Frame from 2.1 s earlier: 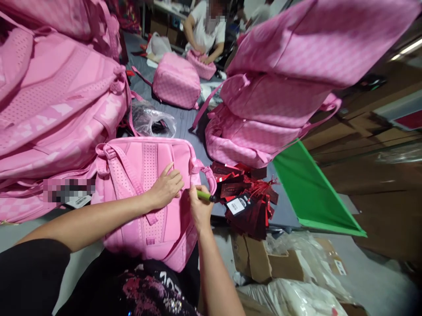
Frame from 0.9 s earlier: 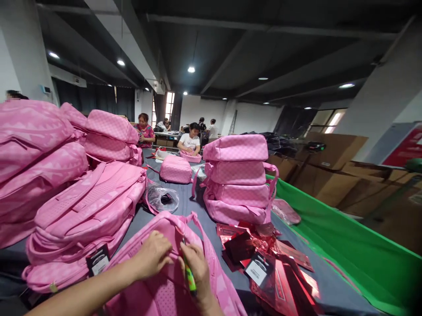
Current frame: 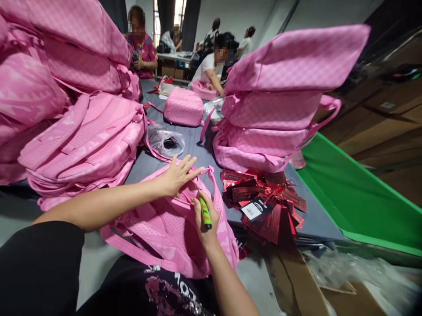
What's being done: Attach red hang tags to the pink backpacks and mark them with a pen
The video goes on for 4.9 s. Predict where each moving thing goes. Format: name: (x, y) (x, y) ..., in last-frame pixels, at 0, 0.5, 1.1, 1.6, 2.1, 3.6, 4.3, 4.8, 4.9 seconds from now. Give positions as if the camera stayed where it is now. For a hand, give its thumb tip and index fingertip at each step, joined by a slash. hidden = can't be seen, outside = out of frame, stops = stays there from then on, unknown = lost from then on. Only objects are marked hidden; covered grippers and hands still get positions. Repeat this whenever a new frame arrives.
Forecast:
pink backpack: (173, 224) (171, 214) (175, 211) (178, 208) (175, 204) (166, 209) (173, 199) (169, 202) (169, 203)
green marker pen: (205, 212) (197, 190) (198, 187) (209, 197) (195, 195) (191, 197) (195, 199) (186, 193) (189, 196)
left hand: (181, 194)/(203, 168) (187, 177)/(198, 168) (187, 185)/(199, 166) (188, 183)/(199, 166) (187, 178)/(199, 166) (188, 184)/(199, 168) (184, 188)/(199, 168) (169, 186)/(190, 161) (169, 185)/(190, 161)
right hand: (196, 201)/(198, 191) (189, 190)/(203, 175) (190, 188)/(202, 174) (201, 193)/(202, 191) (191, 195)/(188, 191) (188, 195)/(183, 192) (191, 195)/(187, 193) (185, 193)/(182, 191) (184, 193)/(181, 192)

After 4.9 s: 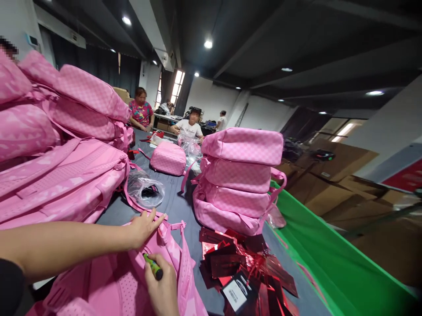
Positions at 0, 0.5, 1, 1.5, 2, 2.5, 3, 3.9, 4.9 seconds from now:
pink backpack: (125, 276) (118, 289) (120, 308) (121, 306) (131, 284) (137, 279) (143, 281) (139, 274) (132, 260)
green marker pen: (153, 266) (148, 263) (146, 262) (147, 260) (144, 247) (146, 246) (149, 247) (146, 246) (147, 242)
left hand: (133, 245)/(163, 214) (134, 240)/(163, 215) (133, 241)/(162, 215) (129, 241)/(155, 209) (134, 232)/(155, 208) (136, 230)/(156, 207) (134, 228)/(155, 206) (135, 227)/(155, 207) (136, 231)/(155, 206)
right hand: (147, 261)/(145, 258) (144, 258)/(142, 250) (143, 257)/(141, 249) (142, 261)/(141, 252) (141, 248)/(141, 240) (142, 244)/(142, 237) (144, 244)/(143, 236) (140, 241)/(138, 232) (140, 240)/(137, 233)

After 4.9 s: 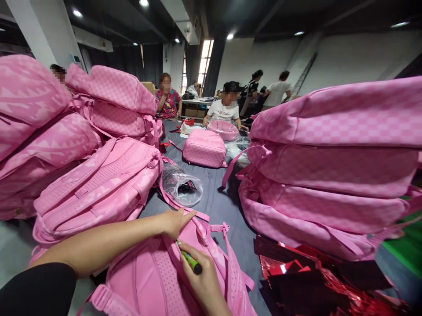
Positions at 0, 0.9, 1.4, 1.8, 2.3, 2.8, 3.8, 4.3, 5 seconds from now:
pink backpack: (175, 276) hidden hidden (170, 263) (170, 263) (171, 314) (174, 291) (171, 300) (163, 314)
green marker pen: (189, 258) hidden hidden hidden (239, 284) (228, 278) (192, 263) (183, 255) (183, 246)
small black card: hidden hidden hidden (189, 193) (210, 259) (206, 258) hidden hidden hidden
left hand: (176, 240)/(195, 211) (189, 196)/(195, 193) (195, 199)/(196, 193) (186, 202)/(198, 194) (175, 266)/(191, 243) (176, 261)/(178, 234) (171, 258)/(174, 227) stops

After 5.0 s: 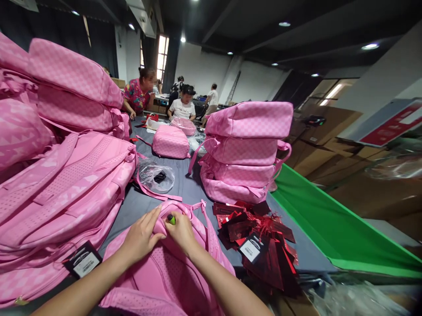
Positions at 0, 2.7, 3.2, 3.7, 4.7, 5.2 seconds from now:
pink backpack: (165, 268) (171, 134) stops
pink backpack: (63, 189) (63, 189) (62, 198) (116, 164) (205, 313) (158, 248)
green marker pen: (171, 219) hidden hidden (217, 282) hidden hidden
left hand: (162, 233)/(162, 208) (150, 158)/(148, 140) (110, 193)/(110, 179) (77, 184)/(86, 178) outside/(226, 280) (168, 263)/(168, 243)

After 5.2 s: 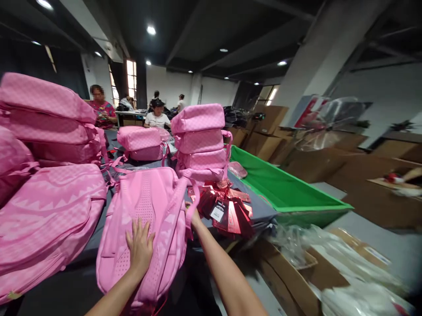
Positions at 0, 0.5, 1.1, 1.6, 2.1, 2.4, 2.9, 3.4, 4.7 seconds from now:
pink backpack: (145, 233) (154, 230) (158, 240) (156, 217) (151, 228) (146, 217) (151, 215) (151, 218) (147, 227)
green marker pen: hidden hidden (193, 233) (193, 225) (193, 216) (193, 209) (188, 213) (190, 213) (192, 217)
left hand: (153, 237)/(152, 223) (164, 241)/(168, 226) (186, 215)/(185, 209) (171, 187)/(169, 188) (173, 215)/(174, 208) (172, 217)/(171, 208) (174, 212)/(171, 210) (175, 212)/(171, 210) (167, 206)/(167, 202)

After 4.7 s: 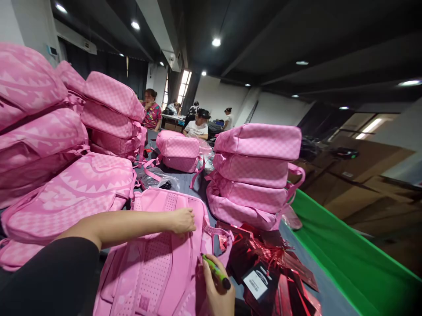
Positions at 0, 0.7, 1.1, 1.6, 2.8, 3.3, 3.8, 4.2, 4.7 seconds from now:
pink backpack: (155, 259) (143, 285) (151, 286) (162, 283) (164, 269) (162, 264) (161, 256) (163, 254) (170, 255)
green marker pen: (216, 271) (185, 268) (174, 282) (180, 277) (188, 231) stops
left hand: (185, 234)/(187, 231) (165, 231)/(167, 229) (172, 233)/(182, 206) (172, 236)/(192, 211) (172, 228)/(187, 207) (174, 228)/(187, 207) (178, 233)/(194, 211) (180, 226)/(192, 211) (165, 219)/(186, 205)
right hand: (204, 261)/(203, 257) (176, 253)/(176, 245) (167, 262)/(168, 257) (173, 262)/(173, 256) (181, 236)/(189, 216) (185, 240)/(190, 217) (184, 241)/(189, 218) (186, 244)/(189, 219) (188, 241)/(190, 217)

